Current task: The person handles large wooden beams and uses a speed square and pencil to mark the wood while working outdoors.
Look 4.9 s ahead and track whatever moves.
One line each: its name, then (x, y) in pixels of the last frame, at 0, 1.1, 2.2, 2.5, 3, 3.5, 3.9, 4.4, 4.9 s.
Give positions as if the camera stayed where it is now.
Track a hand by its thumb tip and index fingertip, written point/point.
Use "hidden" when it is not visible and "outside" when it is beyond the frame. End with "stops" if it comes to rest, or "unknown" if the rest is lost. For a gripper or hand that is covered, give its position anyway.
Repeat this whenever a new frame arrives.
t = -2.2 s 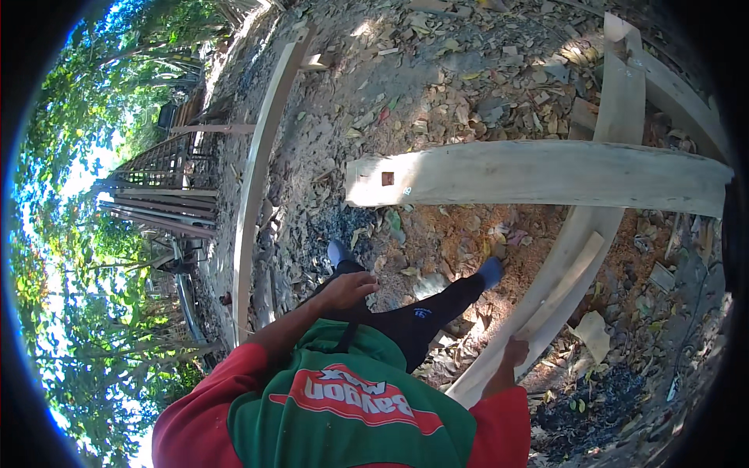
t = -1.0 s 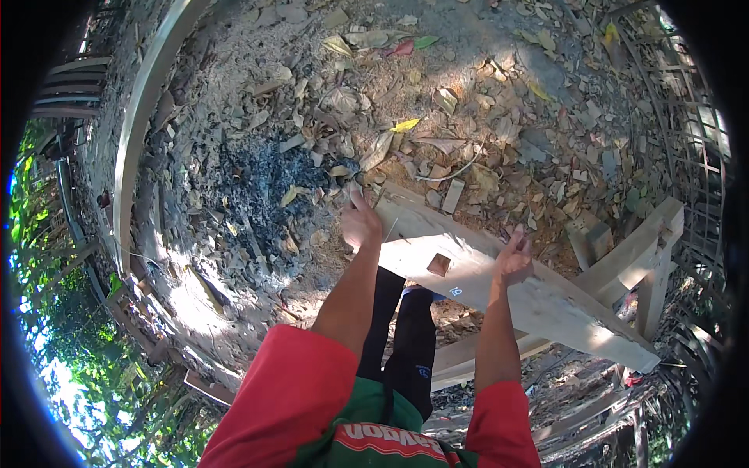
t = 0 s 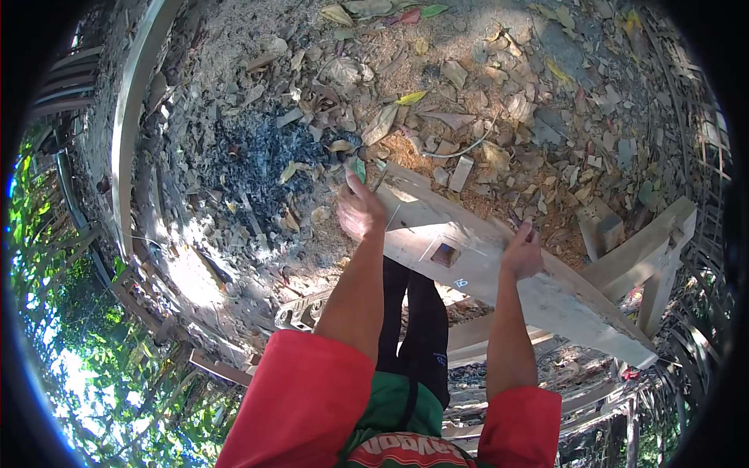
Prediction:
left hand: (350, 172)/(352, 184) (348, 169)/(354, 184) (342, 178)/(361, 186) (343, 178)/(363, 184) (347, 178)/(362, 182) (348, 174)/(364, 179) (363, 163)/(373, 182) (389, 156)/(382, 170) (447, 187)/(420, 155)
right hand: (527, 222)/(522, 233) (527, 218)/(522, 231) (527, 220)/(524, 232) (529, 218)/(526, 230) (533, 217)/(530, 230) (533, 216)/(531, 227) (534, 215)/(536, 222) (543, 208)/(543, 219) (542, 202)/(538, 215)

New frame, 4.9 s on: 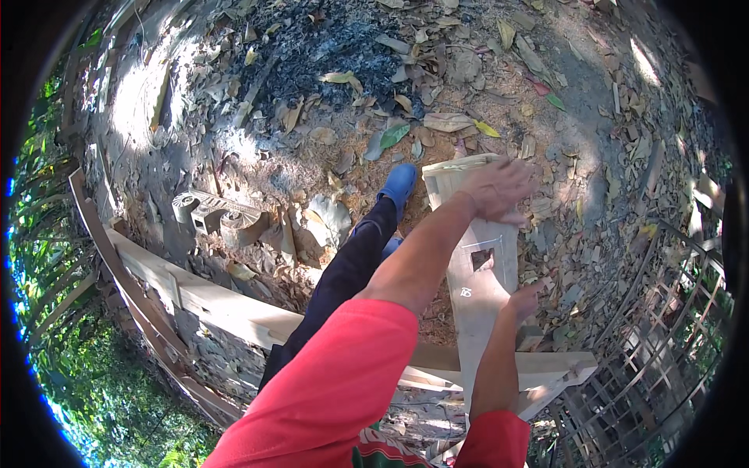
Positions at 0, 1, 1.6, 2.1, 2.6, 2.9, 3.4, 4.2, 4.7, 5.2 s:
left hand: (529, 213)/(529, 177) (524, 190)/(510, 164) (463, 156)/(448, 160) (458, 154)/(440, 157) (458, 149)/(445, 152) (519, 179)/(489, 177) (519, 184)/(484, 180) (505, 170)/(476, 161) (507, 170)/(500, 151) (288, 208)/(283, 195)
right hand: (543, 277)/(522, 285) (542, 276)/(524, 285) (524, 277)/(511, 284) (519, 278)/(507, 287) (518, 279)/(506, 287) (516, 278)/(505, 286) (517, 278)/(506, 286) (523, 269)/(513, 276) (517, 283)/(518, 288) (359, 343)/(349, 343)

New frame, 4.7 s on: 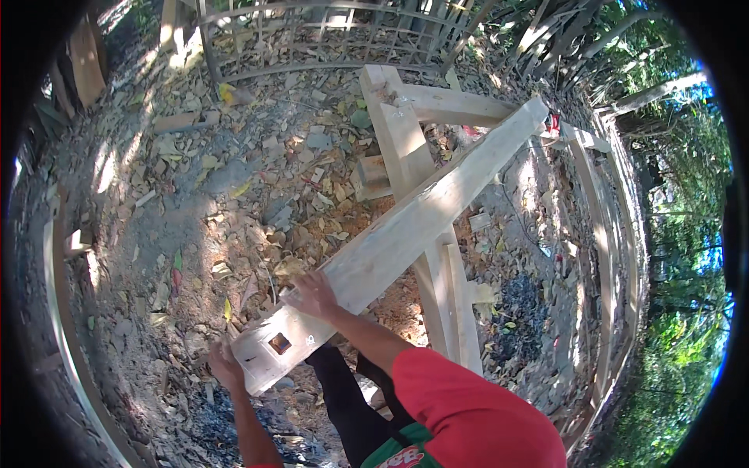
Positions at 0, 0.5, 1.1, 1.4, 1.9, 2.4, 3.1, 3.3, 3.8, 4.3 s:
left hand: (226, 347)/(221, 349) (330, 444)/(326, 447) (307, 424)/(309, 422) (355, 434)/(350, 433) (328, 414)/(325, 410) (340, 423)/(342, 420) (334, 422)/(332, 418) (333, 421)/(334, 417) (326, 424)/(331, 423) (321, 432)/(323, 429)
right hand: (287, 298)/(296, 283) (423, 359)/(433, 359) (395, 317)/(400, 317) (409, 330)/(415, 330) (401, 315)/(405, 314) (418, 333)/(422, 333) (404, 329)/(406, 326) (406, 322)/(408, 317) (405, 338)/(409, 335) (400, 331)/(404, 327)

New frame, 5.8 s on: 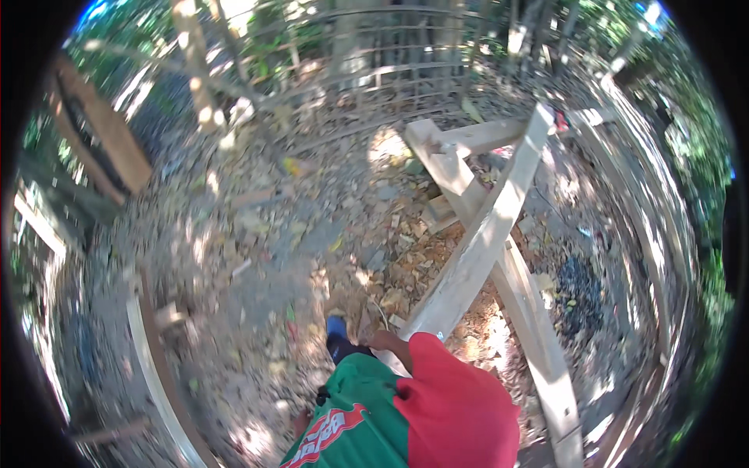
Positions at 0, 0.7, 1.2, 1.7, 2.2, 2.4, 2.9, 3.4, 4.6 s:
left hand: (310, 407)/(307, 406) (281, 239)/(284, 241) (330, 155)/(333, 154) (366, 140)/(359, 142) (408, 135)/(410, 139) (416, 132)/(410, 135) (430, 132)/(424, 133) (398, 188)/(398, 188) (257, 442)/(265, 434)
right hand: (368, 346)/(374, 343) (395, 301)/(399, 299) (371, 232)/(374, 237) (453, 173)/(451, 176) (400, 222)/(404, 227) (383, 205)/(386, 214) (367, 167)/(358, 169) (307, 228)/(304, 227) (219, 314)/(223, 309)

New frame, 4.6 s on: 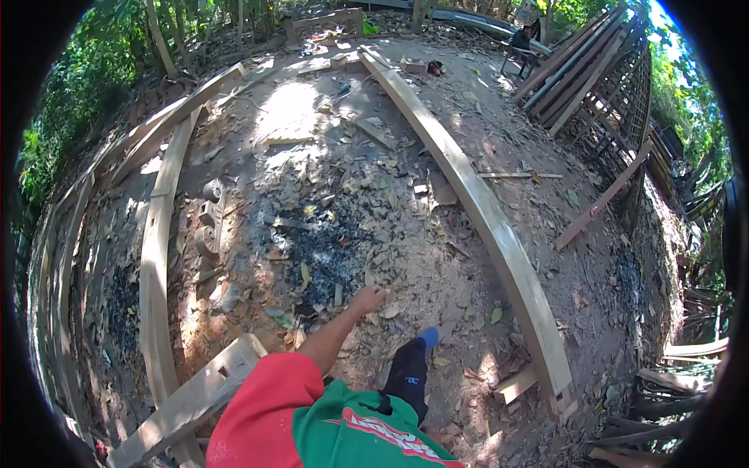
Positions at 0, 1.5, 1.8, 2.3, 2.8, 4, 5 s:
steel try square with red-labelled handle: hidden hidden hidden (378, 53) (378, 53) (383, 50) (333, 13)
left hand: (386, 294)/(381, 300) (330, 163)/(334, 170) (324, 143)/(327, 148) (305, 95)/(302, 98) (311, 50)/(309, 55) (364, 54)/(364, 52) (338, 21)/(333, 24)
right hand: (432, 417)/(428, 421) (410, 139)/(411, 144) (395, 95)/(396, 99) (349, 69)/(351, 73) (371, 73)/(371, 75) (381, 61)/(384, 63) (330, 19)/(328, 24)

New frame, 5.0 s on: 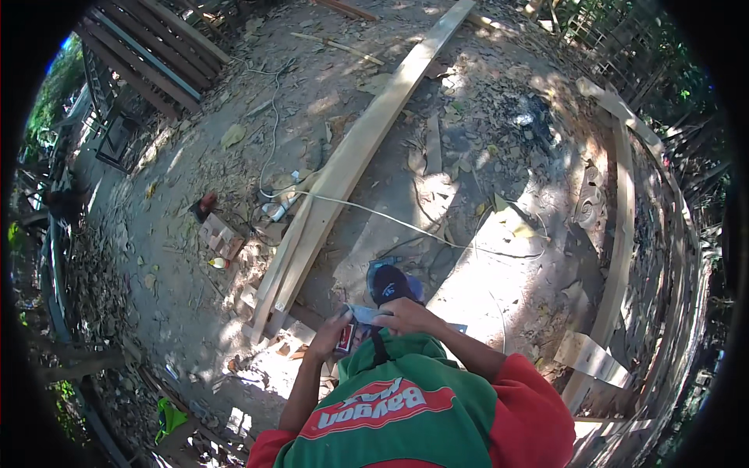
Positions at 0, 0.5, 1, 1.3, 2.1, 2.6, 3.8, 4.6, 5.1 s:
steel try square with red-labelled handle: (364, 318) (440, 189) (406, 119) (365, 73) (246, 80) (216, 110) (204, 159) (190, 142) outside
red and black circular saw: (204, 207) (204, 207) (204, 207) (204, 207) (204, 207) (204, 207) (202, 207) (168, 159) hidden
left hand: (344, 309)/(357, 320) (394, 194)/(409, 210) (395, 131)/(397, 143) (351, 91)/(362, 103) (255, 104)/(263, 107) (226, 125)/(232, 124) (219, 151)/(223, 146) (208, 143)/(211, 159) (308, 0)/(323, 5)
right hand: (374, 321)/(380, 322) (467, 219)/(467, 207) (442, 153)/(450, 151) (420, 95)/(429, 99) (264, 84)/(271, 83) (229, 114)/(232, 115) (214, 207)/(209, 217) (171, 149)/(172, 161) (238, 122)/(238, 129)

